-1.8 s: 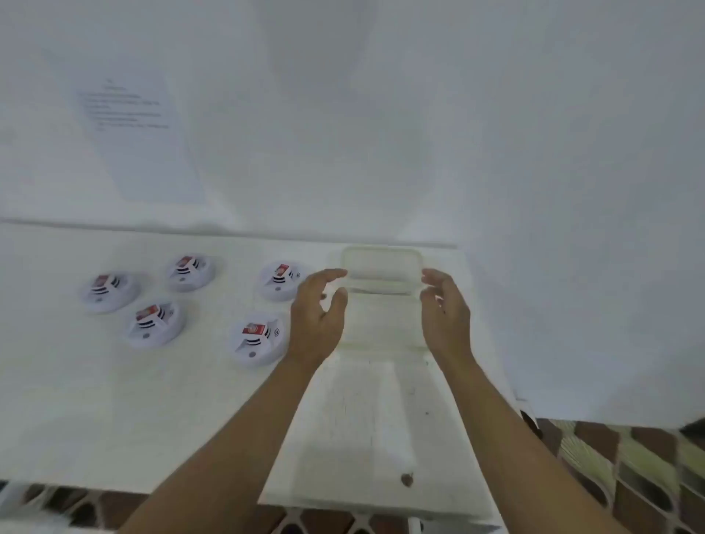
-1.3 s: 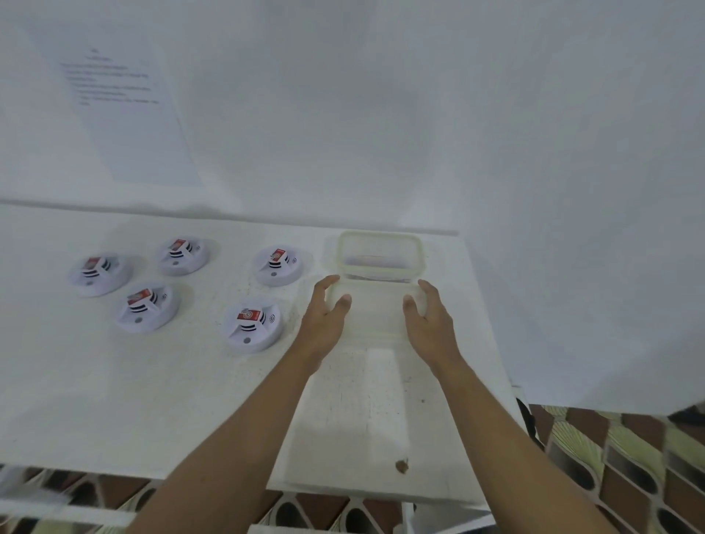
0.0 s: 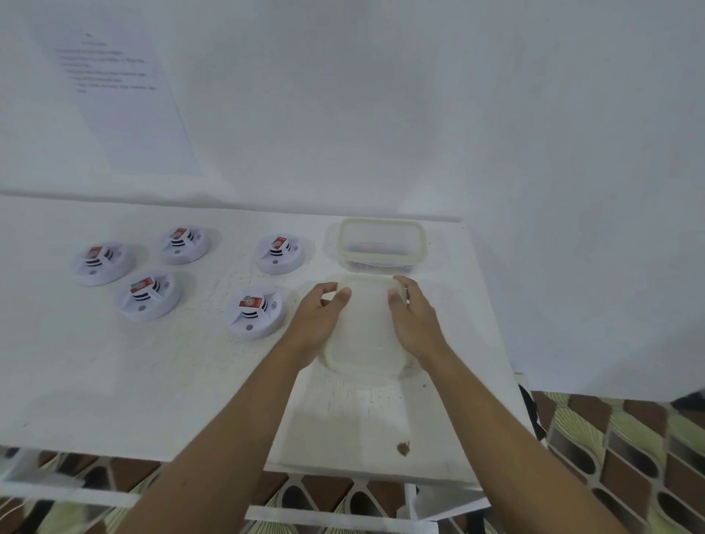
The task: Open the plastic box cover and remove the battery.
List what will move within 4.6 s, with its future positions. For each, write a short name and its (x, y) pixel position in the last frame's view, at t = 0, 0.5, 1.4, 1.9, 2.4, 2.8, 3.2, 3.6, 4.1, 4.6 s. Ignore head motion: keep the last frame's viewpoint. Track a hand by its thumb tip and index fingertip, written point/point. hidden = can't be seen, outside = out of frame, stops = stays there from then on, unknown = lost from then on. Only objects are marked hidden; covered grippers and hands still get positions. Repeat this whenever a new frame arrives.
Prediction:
clear plastic lid with green rim: (367, 324) (367, 324) (370, 308) (373, 308) (372, 315) (374, 316) (375, 315) (377, 314) (378, 322) (378, 304)
clear plastic box: (367, 331) (367, 331) (370, 317) (373, 317) (371, 323) (373, 323) (373, 322) (375, 322) (377, 329) (376, 312)
left hand: (349, 287)/(343, 285) (348, 285)/(340, 274) (350, 282)/(334, 265) (355, 275)/(351, 283) (355, 288)/(331, 295) (349, 286)/(336, 278) (363, 274)/(363, 273) (362, 274)/(361, 271) (363, 289)/(342, 282) (346, 287)/(326, 285)
right hand: (395, 288)/(393, 277) (394, 288)/(392, 276) (401, 286)/(399, 283) (400, 285)/(398, 284) (417, 277)/(420, 266) (400, 282)/(405, 270) (398, 282)/(406, 264) (399, 281)/(403, 265) (393, 282)/(399, 264) (416, 286)/(433, 294)

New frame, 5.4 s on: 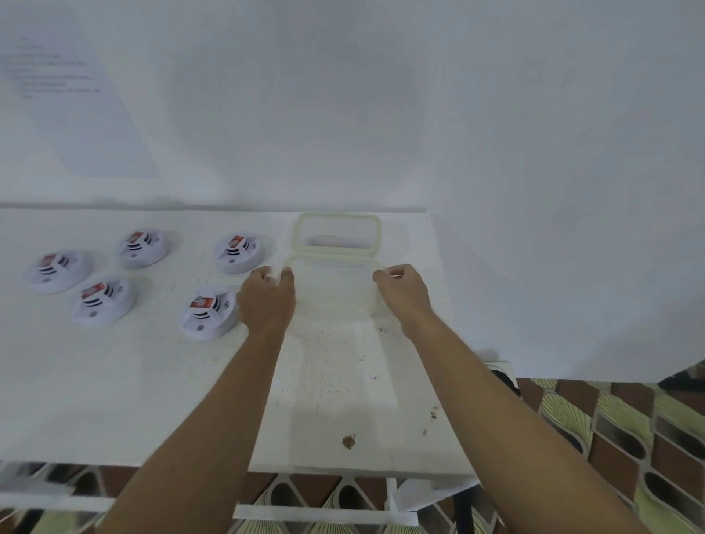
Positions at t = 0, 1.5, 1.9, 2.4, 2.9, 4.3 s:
clear plastic lid with green rim: (334, 282) (319, 372) (318, 371) (317, 386) stops
left hand: (286, 265)/(268, 268) (266, 373)/(255, 350) (262, 366)/(252, 349) (263, 311)/(267, 296) (303, 220)/(293, 214) (342, 211)/(309, 211)
right hand: (379, 273)/(384, 274) (365, 385)/(367, 347) (364, 384)/(366, 350) (347, 328)/(343, 302) (375, 226)/(377, 216) (370, 208)/(383, 204)

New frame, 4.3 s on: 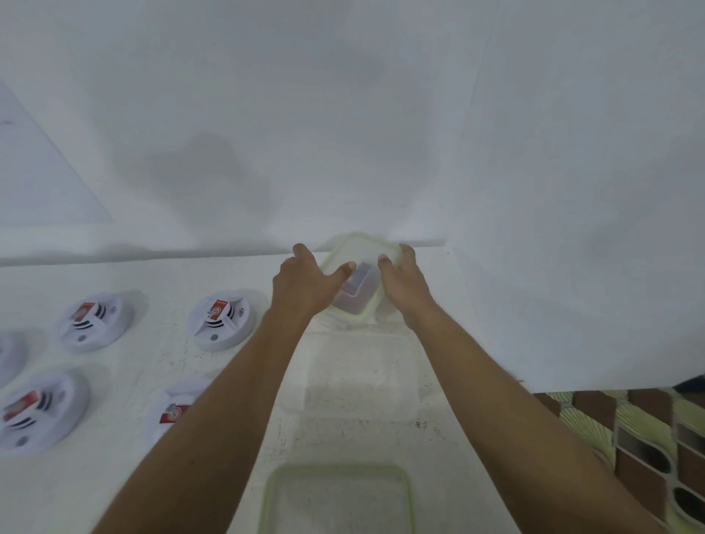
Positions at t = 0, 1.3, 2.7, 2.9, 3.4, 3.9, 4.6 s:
left hand: (351, 262)/(308, 260) (348, 245)/(333, 236) (349, 245)/(331, 230) (353, 244)/(341, 226) (335, 255)/(302, 255) (333, 247)/(321, 244) (347, 255)/(313, 254)
right hand: (385, 254)/(398, 243) (377, 247)/(378, 237) (379, 248)/(381, 238) (374, 247)/(376, 235) (389, 252)/(392, 247) (387, 251)/(392, 245) (389, 246)/(408, 236)

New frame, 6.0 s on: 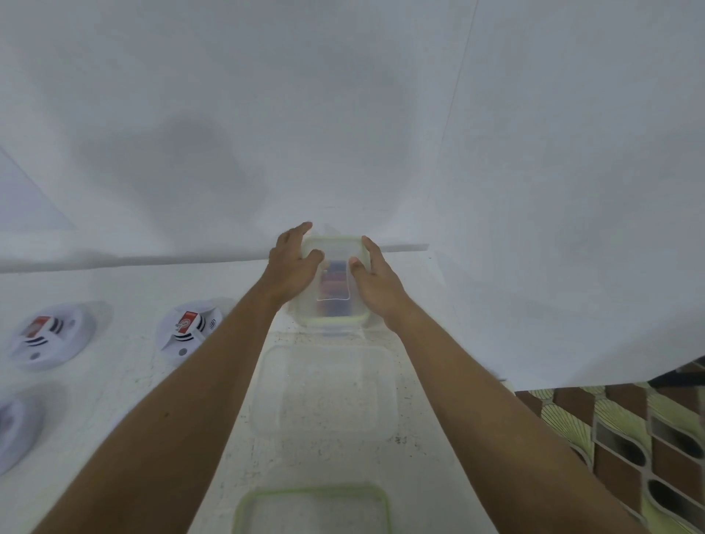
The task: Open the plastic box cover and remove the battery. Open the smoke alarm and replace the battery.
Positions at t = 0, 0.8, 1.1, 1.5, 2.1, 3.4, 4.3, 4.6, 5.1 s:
clear plastic lid with green rim: (333, 281) (329, 278) (328, 279) (329, 276) (301, 321) outside outside stops
round white smoke alarm: (136, 434) (136, 434) (136, 434) (136, 434) (136, 434) (136, 434) (136, 434) (146, 441) (152, 463)
left hand: (319, 250)/(311, 224) (298, 262)/(284, 281) (289, 268)/(279, 280) (273, 262)/(260, 259) (191, 302)/(218, 315) outside/(221, 504) (56, 533)/(47, 493) outside/(46, 491) (56, 530)/(48, 483)
right hand: (355, 257)/(364, 235) (377, 269)/(371, 281) (375, 265)/(385, 266) (381, 260)/(395, 256) (403, 292)/(386, 296) outside/(387, 483) outside/(126, 480) (107, 480)/(132, 415) outside/(140, 430)

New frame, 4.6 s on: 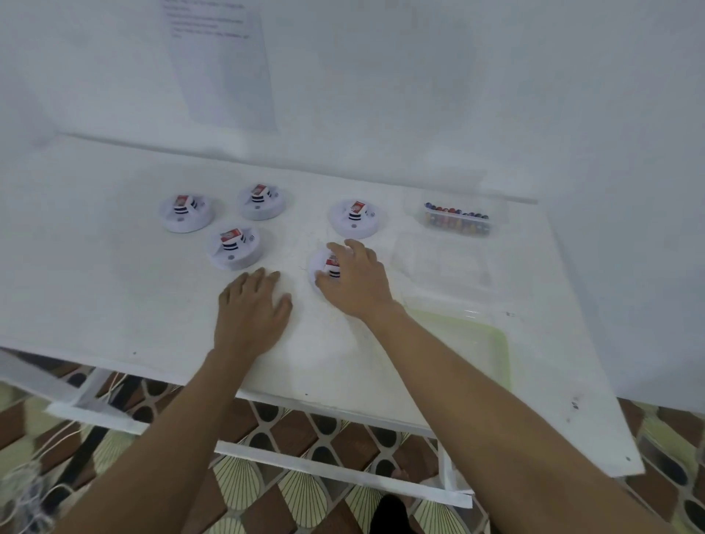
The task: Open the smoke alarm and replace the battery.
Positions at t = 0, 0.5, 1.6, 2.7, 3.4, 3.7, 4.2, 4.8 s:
round white smoke alarm: (333, 268) (336, 281) (399, 298) (428, 269) (390, 246) (382, 242) (382, 233) (432, 237)
white smoke alarm back plate: hidden hidden (400, 295) (401, 260) (323, 280) stops
blue and yellow AA battery: hidden hidden hidden (444, 266) (402, 241) (391, 238) (374, 234) (424, 231)
black AA battery: hidden hidden hidden (450, 265) (410, 244) (398, 244) (366, 242) (413, 237)
left hand: (285, 299)/(272, 280) (284, 297)/(273, 276) (380, 302)/(373, 272) (403, 284)/(386, 258) (327, 291)/(315, 267) (339, 237)/(356, 244) (360, 209)/(355, 199) (409, 216)/(417, 215)
right hand: (320, 275)/(331, 246) (325, 307)/(334, 257) (403, 345)/(398, 278) (441, 311)/(431, 244) (382, 284)/(395, 223) (367, 262)/(391, 223) (399, 233)/(412, 230) (450, 211)/(444, 204)

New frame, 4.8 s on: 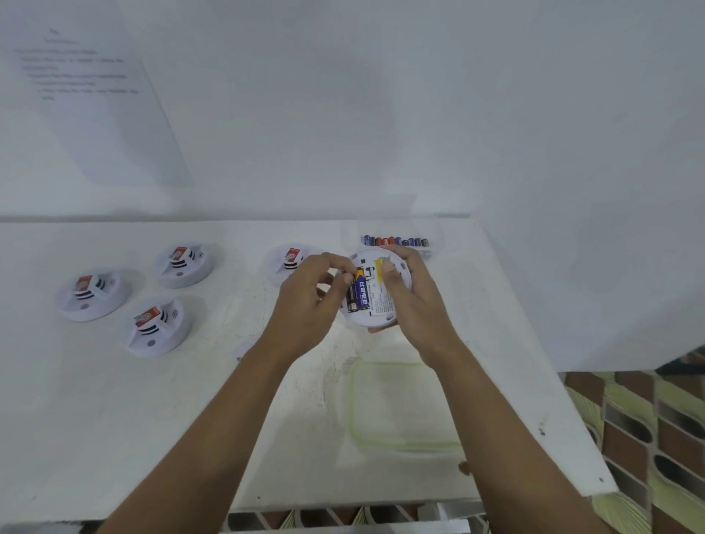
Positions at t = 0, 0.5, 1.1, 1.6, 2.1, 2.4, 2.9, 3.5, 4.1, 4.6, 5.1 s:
round white smoke alarm: (373, 286) (399, 283) (454, 262) (453, 261) (440, 264) (437, 268) (433, 272) (441, 271) (448, 260) (441, 256) (445, 242)
blue and yellow AA battery: (361, 288) (386, 288) (391, 280) (370, 314) stops
black AA battery: (352, 293) (380, 293) (437, 258) (437, 260) (426, 265) (424, 273) (419, 278) (422, 270) (385, 312) stops
left hand: (345, 271)/(353, 269) (380, 259)/(375, 273) (393, 257)/(390, 261) (392, 256)/(386, 259) (417, 283)/(421, 266) (421, 282)/(414, 281) (416, 282)/(416, 281) (423, 270)/(420, 266) (399, 295)/(387, 294) (396, 265)/(396, 263) (395, 229)/(393, 224)
right hand: (385, 260)/(379, 251) (411, 257)/(404, 246) (474, 243)/(470, 234) (469, 241)/(464, 234) (455, 240)/(446, 231) (449, 245)/(439, 238) (444, 250)/(435, 241) (452, 248)/(444, 241) (463, 241)/(459, 231) (455, 236)/(450, 228) (458, 223)/(454, 216)

